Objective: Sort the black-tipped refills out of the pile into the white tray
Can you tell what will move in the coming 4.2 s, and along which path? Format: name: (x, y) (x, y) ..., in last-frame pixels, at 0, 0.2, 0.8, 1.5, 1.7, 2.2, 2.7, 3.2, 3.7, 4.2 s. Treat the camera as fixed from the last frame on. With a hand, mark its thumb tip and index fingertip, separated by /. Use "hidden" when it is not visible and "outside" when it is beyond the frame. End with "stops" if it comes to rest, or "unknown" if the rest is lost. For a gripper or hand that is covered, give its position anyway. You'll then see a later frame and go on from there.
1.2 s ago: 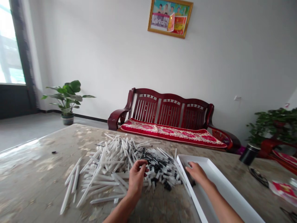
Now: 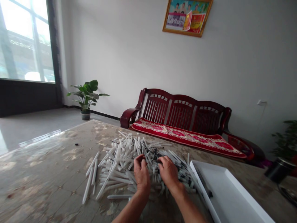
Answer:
translucent white pen: hidden hidden hidden (144, 162) (144, 161) (145, 162) (156, 166) (155, 166) (155, 166) (157, 167)
left hand: (143, 159)/(143, 156) (140, 159)/(141, 156) (149, 158)/(148, 158) (148, 158)/(147, 161) (148, 158)/(146, 161) (148, 159)/(146, 162) (164, 167)/(159, 169) (159, 164)/(157, 166) (159, 164)/(157, 167) (162, 166)/(158, 167)
right hand: (161, 165)/(156, 162) (153, 164)/(151, 164) (158, 167)/(157, 168) (161, 157)/(157, 156) (162, 157)/(159, 159) (173, 171)/(167, 170) (170, 174)/(168, 163) (174, 185)/(170, 186) (174, 190)/(165, 189) (174, 171)/(172, 170)

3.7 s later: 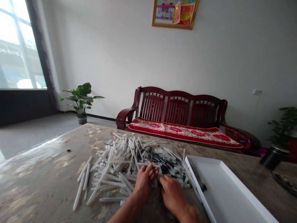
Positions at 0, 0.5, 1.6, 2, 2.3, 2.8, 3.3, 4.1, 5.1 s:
translucent white pen: (148, 165) (151, 166) (152, 167) (154, 168) (156, 170) (155, 170) (157, 171) (156, 169) (158, 166)
left hand: (153, 163)/(150, 166) (155, 164)/(152, 166) (157, 166)/(154, 168) (158, 167)/(154, 169) (159, 168)/(155, 170) (159, 167)/(156, 170) (160, 167)/(157, 170) (161, 169)/(158, 170) (155, 170)/(158, 166)
right hand: (168, 187)/(159, 186) (167, 168)/(166, 167) (165, 170)/(164, 173) (167, 171)/(164, 176) (167, 171)/(165, 179) (168, 172)/(165, 175) (168, 171)/(166, 179) (169, 168)/(167, 184) (172, 167)/(169, 168)

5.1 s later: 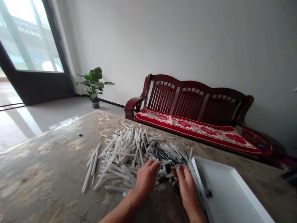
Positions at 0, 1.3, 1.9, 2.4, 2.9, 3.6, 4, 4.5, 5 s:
translucent white pen: (162, 164) (169, 175) (189, 167) (214, 179) hidden hidden hidden hidden hidden
left hand: (159, 167)/(163, 164) (165, 175)/(166, 174) (160, 170)/(164, 164) (157, 168)/(163, 167) (156, 166)/(163, 167) (145, 158)/(145, 154) (146, 157)/(145, 154) (148, 160)/(150, 158) (157, 167)/(160, 166)
right hand: (177, 167)/(174, 166) (175, 176)/(173, 173) (194, 162)/(191, 160) (207, 166)/(211, 173) unknown

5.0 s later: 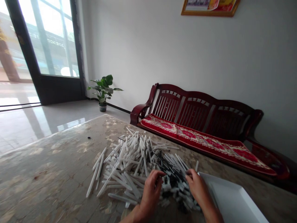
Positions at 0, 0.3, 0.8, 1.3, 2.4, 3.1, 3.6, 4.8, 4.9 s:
translucent white pen: hidden hidden (151, 169) (150, 168) (151, 168) (160, 176) (157, 169) stops
left hand: (161, 178)/(165, 177) (166, 177)/(166, 175) (156, 166)/(156, 169) (154, 165)/(152, 167) (153, 164)/(151, 167) (163, 171)/(161, 173) (160, 167)/(157, 168) stops
right hand: (187, 176)/(184, 175) (171, 182)/(167, 180) (181, 169)/(180, 171) (189, 177)/(187, 179) (188, 190)/(187, 192) (173, 181)/(174, 185) (176, 180)/(174, 179) (174, 173)/(173, 172) (173, 173)/(173, 173)

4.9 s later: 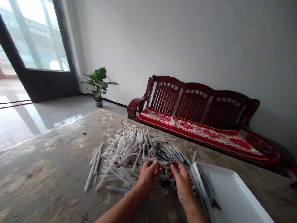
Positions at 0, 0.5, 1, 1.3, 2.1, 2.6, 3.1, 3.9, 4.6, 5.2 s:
translucent white pen: (156, 161) (156, 162) (156, 163) (157, 164) (158, 165) (162, 164) (164, 174) (158, 162) (161, 167) (167, 173)
left hand: (159, 160)/(156, 161) (160, 161)/(157, 162) (160, 162)/(157, 163) (161, 163)/(158, 165) (161, 163)/(158, 165) (164, 166)/(164, 164) (165, 166)/(164, 171) (159, 161)/(157, 161) (162, 165)/(159, 164) (169, 174)/(167, 172)
right hand: (171, 164)/(171, 163) (168, 165)/(169, 164) (169, 166)/(168, 167) (170, 166)/(168, 171) (169, 165)/(169, 175) (172, 163)/(172, 172) (170, 182)/(169, 181) (175, 171)/(172, 168) (171, 175)/(169, 173) (176, 182)/(171, 180)

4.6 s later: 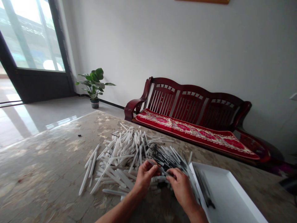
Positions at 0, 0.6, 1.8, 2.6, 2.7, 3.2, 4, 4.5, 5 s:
translucent white pen: (158, 168) (163, 174) (207, 185) hidden hidden hidden hidden hidden hidden
left hand: (158, 166)/(156, 165) (165, 175)/(164, 173) (159, 165)/(158, 165) (153, 160)/(152, 160) (153, 160)/(152, 160) (153, 161)/(152, 161) (151, 159)/(152, 163) (148, 158)/(147, 159) (145, 156)/(144, 158)
right hand: (168, 176)/(166, 174) (172, 183)/(167, 181) (207, 176)/(204, 174) (178, 161)/(175, 160) (178, 158)/(175, 156) (179, 158)/(177, 157) (168, 164)/(164, 163) (164, 161)/(161, 156) (178, 173)/(176, 177)

